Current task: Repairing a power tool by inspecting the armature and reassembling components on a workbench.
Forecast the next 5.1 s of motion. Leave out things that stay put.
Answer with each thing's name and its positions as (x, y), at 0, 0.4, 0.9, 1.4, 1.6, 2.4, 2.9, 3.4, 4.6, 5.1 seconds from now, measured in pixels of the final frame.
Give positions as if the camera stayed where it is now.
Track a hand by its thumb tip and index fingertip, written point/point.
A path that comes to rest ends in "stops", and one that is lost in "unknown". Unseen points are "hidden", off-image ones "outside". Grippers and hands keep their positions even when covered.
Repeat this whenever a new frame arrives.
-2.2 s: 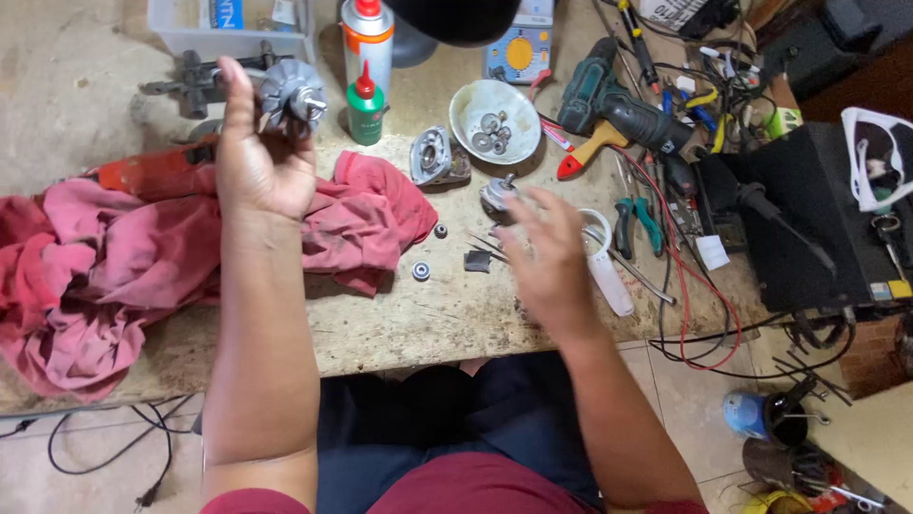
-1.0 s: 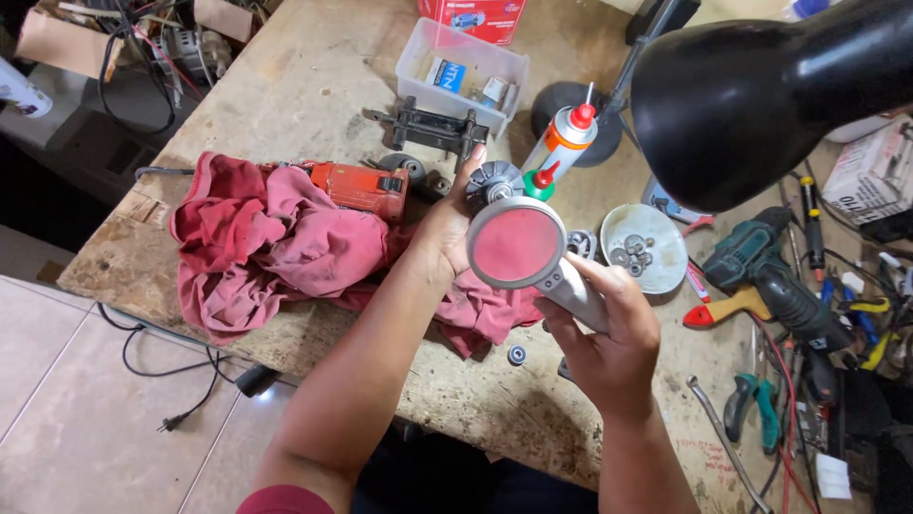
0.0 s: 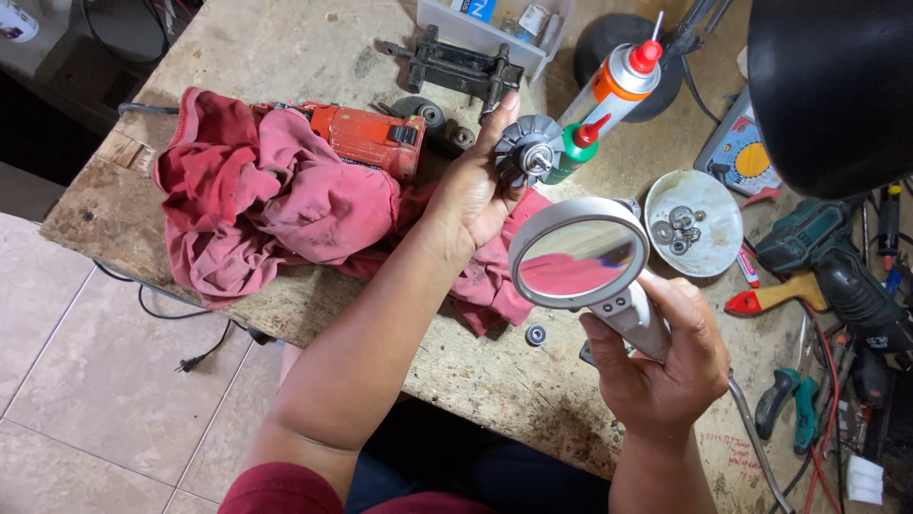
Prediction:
white magnifying glass: (595, 276) (595, 276) (595, 280) (594, 293) (579, 285) (593, 293) (593, 292) (592, 292) (596, 290) (600, 291)
left hand: (507, 103)/(522, 97) (500, 103)/(512, 97) (498, 94)/(506, 108) (498, 92)/(503, 111) (495, 96)/(506, 102) (495, 100)/(506, 95) (496, 97)/(507, 107) (496, 97)/(507, 106) (500, 96)/(507, 114) (509, 95)/(495, 128)
right hand: (592, 313)/(638, 280) (591, 316)/(640, 280) (593, 319)/(644, 286) (590, 330)/(647, 298) (579, 324)/(630, 289) (589, 331)/(646, 299) stops

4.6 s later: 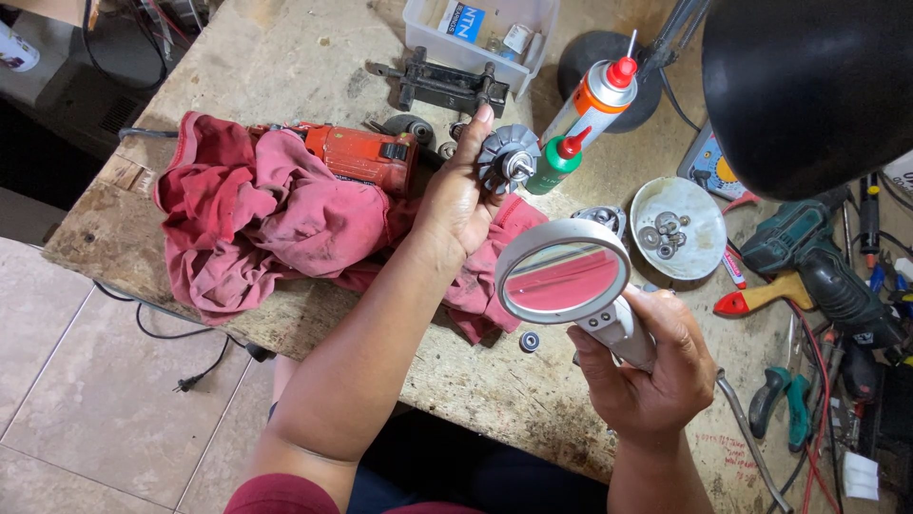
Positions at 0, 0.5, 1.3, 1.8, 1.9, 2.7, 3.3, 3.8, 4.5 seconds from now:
motor armature with fan: (508, 158) (499, 153) (544, 154) (551, 157) (552, 158) (555, 155) (555, 158) (541, 161) (530, 183)
white magnifying glass: (581, 293) (584, 293) (620, 291) (625, 296) (627, 296) (627, 296) (631, 297) (628, 298) (612, 308)
left hand: (485, 111)/(492, 128) (492, 110)/(481, 142) (558, 164)/(549, 134) (566, 163)/(554, 141) (565, 164)/(558, 143) (552, 164)/(572, 127) (555, 162)/(571, 135) (542, 178)/(537, 144) (556, 208)/(533, 172)
right hand: (578, 330)/(631, 297) (582, 330)/(633, 297) (610, 333)/(670, 303) (615, 338)/(674, 307) (615, 337)/(676, 307) (615, 339)/(673, 308) (618, 338)/(677, 308) (614, 339)/(676, 310) (601, 347)/(667, 318)

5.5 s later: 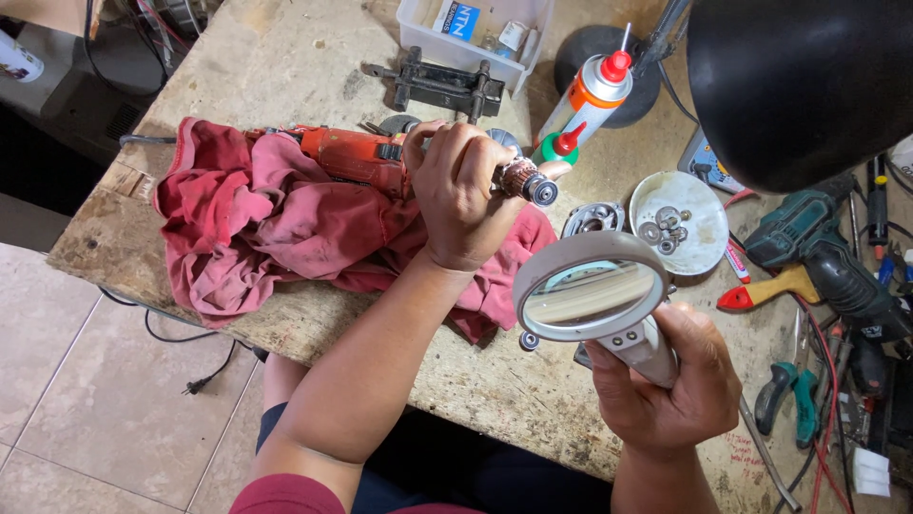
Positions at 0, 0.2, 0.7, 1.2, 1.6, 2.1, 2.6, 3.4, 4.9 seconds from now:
left hand: (505, 152)/(501, 169) (509, 170)/(498, 166) (516, 170)/(499, 164) (515, 166)/(500, 163) (517, 168)/(499, 164) (523, 168)/(501, 164) (519, 165)/(503, 162) stops

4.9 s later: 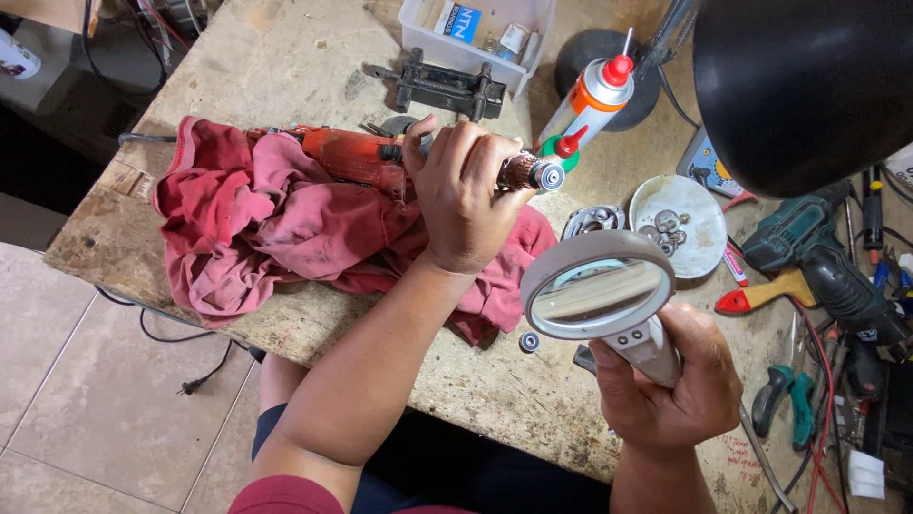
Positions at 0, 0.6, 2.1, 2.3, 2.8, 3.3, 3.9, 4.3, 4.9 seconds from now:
motor armature with fan: (515, 170) (518, 171) (523, 164) (530, 164) (540, 167) (551, 176) (554, 173) (585, 212) (602, 208)
white magnifying glass: (609, 306) (613, 305) (808, 362) (732, 388) (711, 396) (712, 396) (718, 405) stops
left hand: (520, 165)/(513, 161) (523, 167)/(515, 163) (579, 170)/(539, 131) (576, 173)/(544, 138) (581, 179)/(548, 144) (594, 197)/(558, 150) (577, 182)/(538, 144) (603, 204)/(578, 155) (605, 197)/(602, 179)
right hand: (599, 345)/(665, 314) (602, 344)/(667, 313) (775, 399)/(825, 382) (722, 419)/(755, 409) (705, 428)/(736, 418) (707, 426)/(732, 415) (740, 425)/(786, 419) (587, 259)/(600, 210) (577, 256)/(631, 213)

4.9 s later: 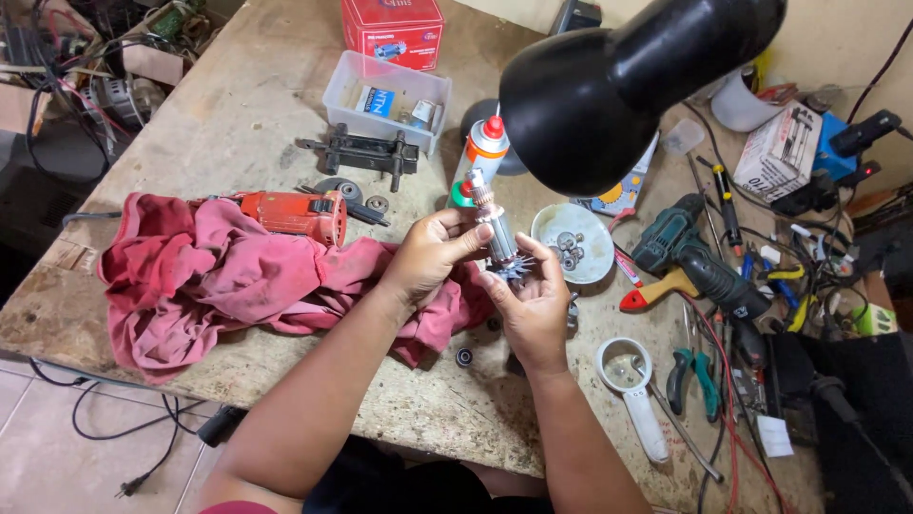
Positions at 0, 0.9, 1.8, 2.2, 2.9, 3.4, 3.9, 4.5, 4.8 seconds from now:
motor armature with fan: (498, 233) (499, 228) (481, 237) (484, 255) (472, 217) (480, 220) stops
left hand: (497, 223)/(496, 210) (488, 223)/(496, 212) (477, 212)/(492, 215) (484, 228)/(485, 238) (463, 203)/(470, 193) (470, 206)/(471, 201) (475, 209)/(469, 206) stops
right hand: (485, 274)/(522, 234) (500, 269)/(541, 247) (468, 299)/(484, 270) (452, 306)/(469, 287) (494, 270)/(503, 259) (495, 271)/(516, 253) (500, 271)/(520, 253) stops

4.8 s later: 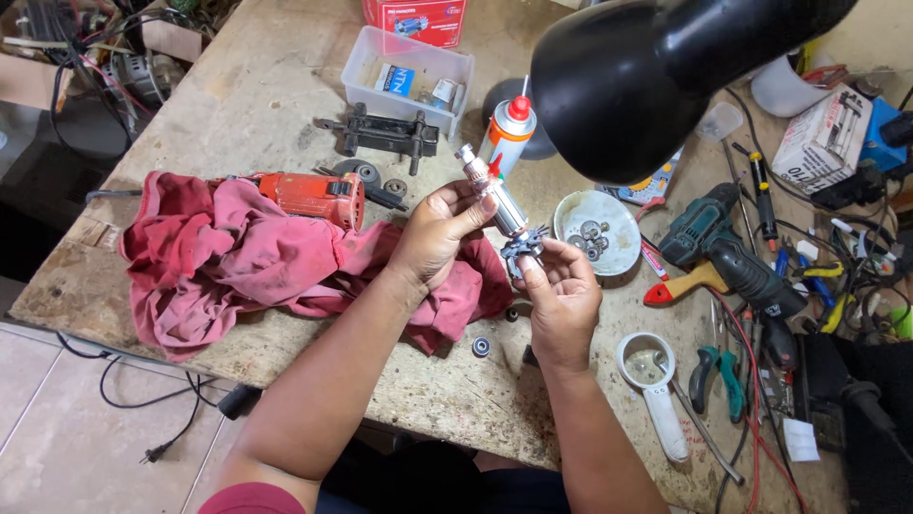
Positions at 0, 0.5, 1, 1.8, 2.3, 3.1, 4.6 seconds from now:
motor armature with fan: (502, 208) (512, 217) (516, 218) (467, 180) (504, 209) (510, 211) (484, 243)
left hand: (501, 193)/(493, 186) (514, 207)/(497, 193) (517, 221)/(510, 197) (467, 159)/(463, 169) (510, 205)/(498, 188) (516, 210)/(507, 194) (306, 236)/(320, 179)
right hand: (524, 260)/(545, 240) (512, 265)/(549, 223) (516, 265)/(550, 225) (638, 247)/(603, 235) (521, 262)/(540, 234) (527, 260)/(543, 223) (499, 272)/(512, 241)

